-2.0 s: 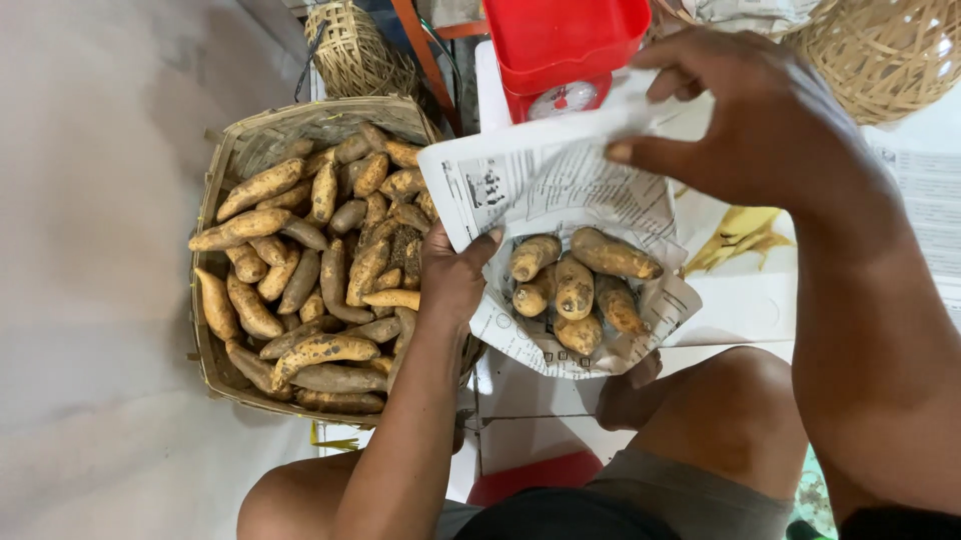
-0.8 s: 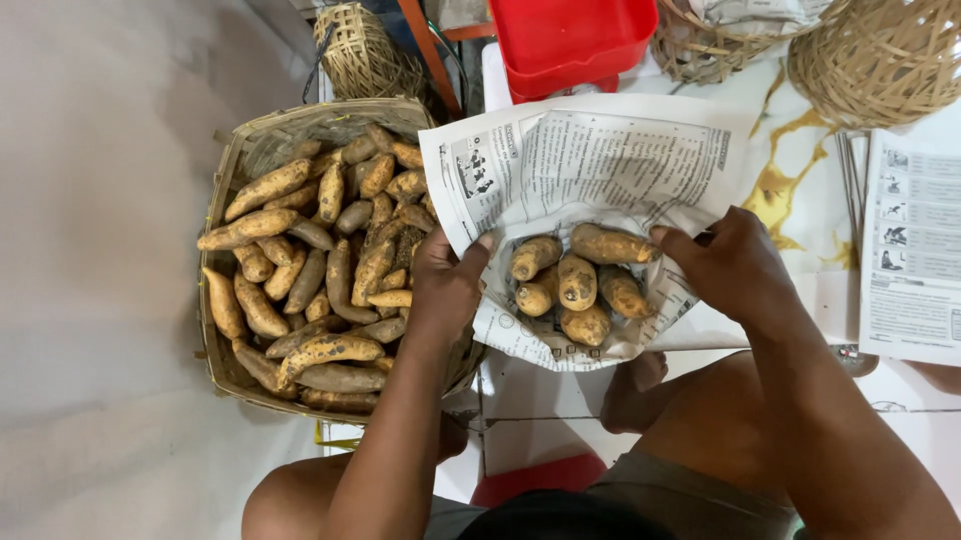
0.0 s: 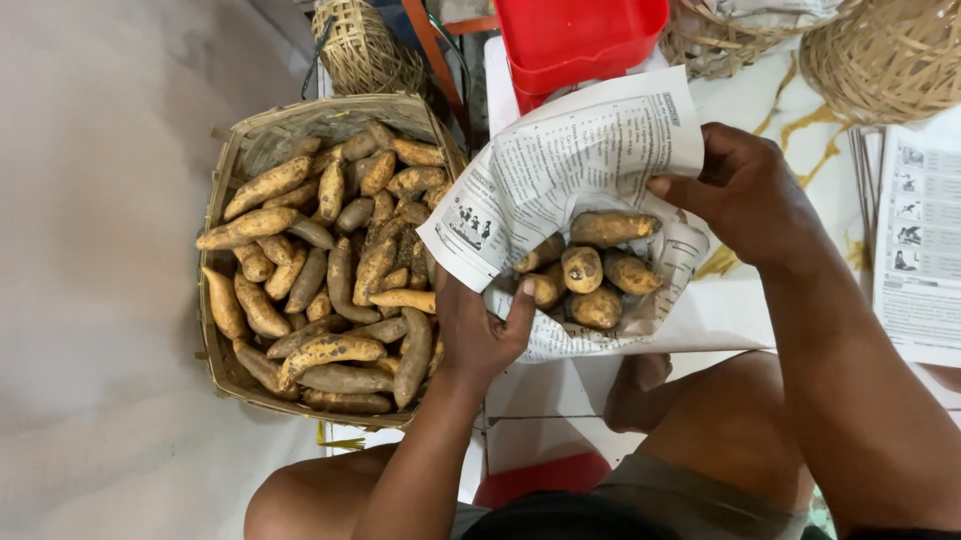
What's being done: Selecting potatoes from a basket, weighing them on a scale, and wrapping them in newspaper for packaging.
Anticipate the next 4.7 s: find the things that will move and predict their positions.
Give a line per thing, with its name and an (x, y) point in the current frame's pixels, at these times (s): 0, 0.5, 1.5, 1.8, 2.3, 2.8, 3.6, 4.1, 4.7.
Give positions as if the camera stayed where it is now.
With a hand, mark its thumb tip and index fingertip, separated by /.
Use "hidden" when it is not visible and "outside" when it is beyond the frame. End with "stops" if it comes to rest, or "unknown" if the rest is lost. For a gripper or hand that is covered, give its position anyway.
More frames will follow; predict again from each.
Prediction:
left hand: (530, 284)/(483, 229) (520, 275)/(484, 230) (491, 232)/(471, 205) (467, 215)/(462, 197) (488, 233)/(474, 210) (488, 232)/(476, 214) (465, 223)/(461, 210) (460, 220)/(469, 215) (458, 219)/(459, 225)
right hand: (655, 187)/(656, 158) (675, 192)/(688, 191) (584, 265)/(570, 243) (574, 256)/(560, 235) (575, 266)/(564, 249) (604, 229)/(610, 201) (670, 114)/(669, 137) (656, 95)/(647, 135) (660, 114)/(676, 90)

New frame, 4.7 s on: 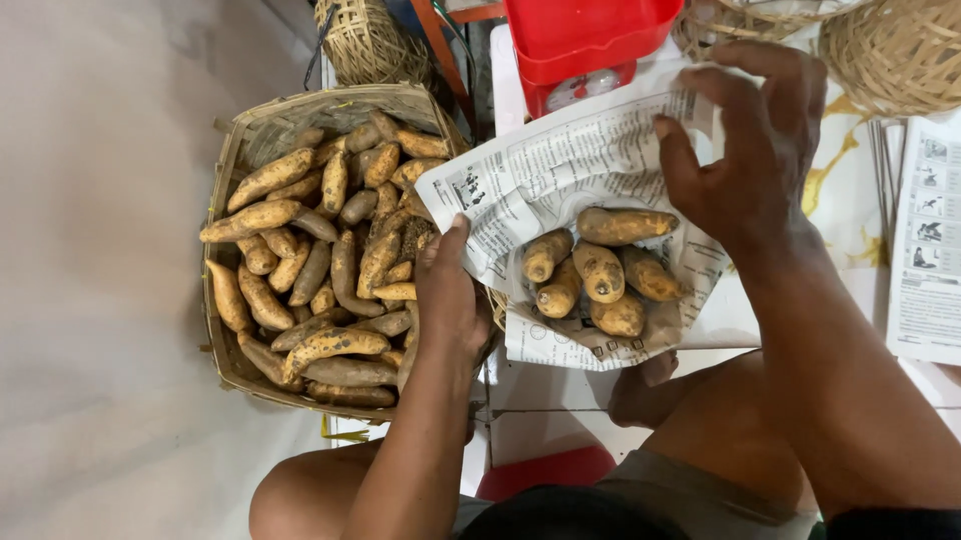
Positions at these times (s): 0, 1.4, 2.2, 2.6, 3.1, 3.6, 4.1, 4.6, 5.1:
newspaper-lined small basket of sweet potatoes: (598, 264) (598, 269) (600, 279) (601, 280) (598, 277) (598, 280) (598, 275) (600, 257) (659, 239)
left hand: (463, 218)/(463, 223) (443, 232)/(450, 217) (529, 274)/(540, 206) (541, 263)/(551, 198) (545, 166)/(535, 179) (559, 167)/(548, 198) (514, 235)/(532, 188) (506, 258)/(513, 215) (604, 295)/(575, 273)
right hand: (672, 111)/(690, 87) (642, 188)/(657, 187) (619, 205)/(625, 182) (620, 216)/(621, 189) (620, 208)/(604, 173) (611, 205)/(599, 180) (609, 188)/(613, 167) (657, 318)/(687, 289) (757, 232)/(753, 192)

